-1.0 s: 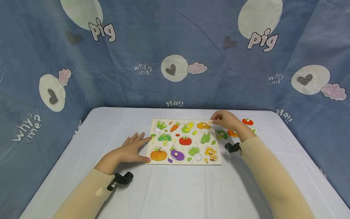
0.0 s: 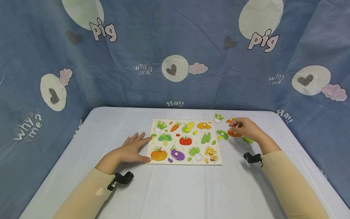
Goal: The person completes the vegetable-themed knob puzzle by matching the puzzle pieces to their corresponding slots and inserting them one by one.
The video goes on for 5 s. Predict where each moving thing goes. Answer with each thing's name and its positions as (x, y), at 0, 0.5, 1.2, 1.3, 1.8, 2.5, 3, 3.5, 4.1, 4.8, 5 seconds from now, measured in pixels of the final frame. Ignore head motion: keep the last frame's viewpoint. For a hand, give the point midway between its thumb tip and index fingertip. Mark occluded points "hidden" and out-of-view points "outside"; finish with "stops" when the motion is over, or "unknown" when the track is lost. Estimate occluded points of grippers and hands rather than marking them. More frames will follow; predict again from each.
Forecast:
orange pumpkin puzzle piece: (235, 133) (235, 133) (235, 133) (235, 133) (235, 133) (234, 132) (229, 132) (221, 136) (205, 141) (182, 148) (176, 150)
right hand: (224, 128) (228, 132) (227, 133) (227, 133) (228, 133) (228, 131) (223, 133) (216, 136) (200, 142) (177, 147) (171, 149)

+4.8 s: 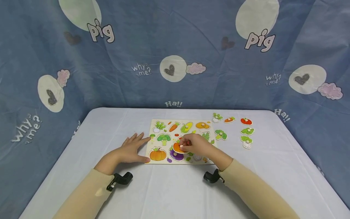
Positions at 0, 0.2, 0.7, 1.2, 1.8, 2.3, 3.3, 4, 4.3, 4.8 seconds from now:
orange pumpkin puzzle piece: (180, 147) (175, 149) (163, 152) (158, 154) stops
right hand: (175, 147) (170, 149) (157, 151) (152, 153) (151, 155) (153, 152) (188, 134) (209, 133) (212, 133) (214, 134)

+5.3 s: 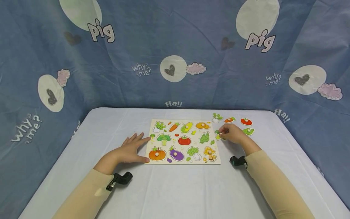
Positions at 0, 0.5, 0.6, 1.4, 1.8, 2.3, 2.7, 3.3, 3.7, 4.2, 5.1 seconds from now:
green broccoli puzzle piece: (220, 134) (220, 134) (220, 134) (213, 132) (205, 132) (191, 131) (180, 133) (168, 137) (164, 139) stops
right hand: (213, 134) (214, 134) (214, 134) (206, 132) (198, 132) (185, 132) (174, 134) (163, 137) (159, 138) stops

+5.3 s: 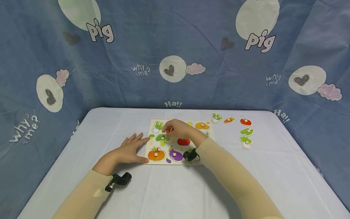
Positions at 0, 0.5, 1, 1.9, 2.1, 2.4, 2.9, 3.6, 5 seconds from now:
white radish puzzle piece: (216, 118) (216, 118) (216, 118) (216, 118) (216, 118) (216, 118) (215, 118) (215, 118) (204, 116)
right hand: (160, 135) (166, 130) (179, 125) (209, 118) (210, 117) (211, 118) (210, 117) (209, 119) (197, 116)

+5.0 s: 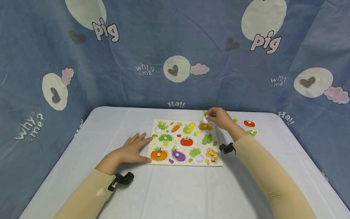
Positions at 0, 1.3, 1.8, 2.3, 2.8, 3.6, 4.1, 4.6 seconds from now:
white radish puzzle piece: (207, 117) (168, 122) (162, 125) stops
right hand: (201, 117) (162, 122) (157, 124) (155, 127) (154, 128) (158, 124) (165, 123) (180, 120)

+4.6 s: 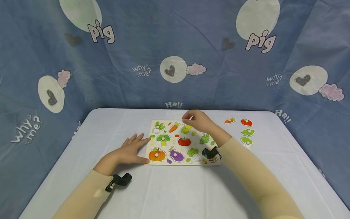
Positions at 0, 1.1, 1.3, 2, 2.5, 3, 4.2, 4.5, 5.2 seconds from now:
orange carrot puzzle piece: (230, 121) (230, 121) (230, 121) (230, 121) (228, 121) (228, 122) (218, 123) (212, 123) (194, 122)
right hand: (178, 121) (215, 118) (219, 117) (223, 119) (222, 121) (222, 121) (211, 121) (206, 122) (187, 121)

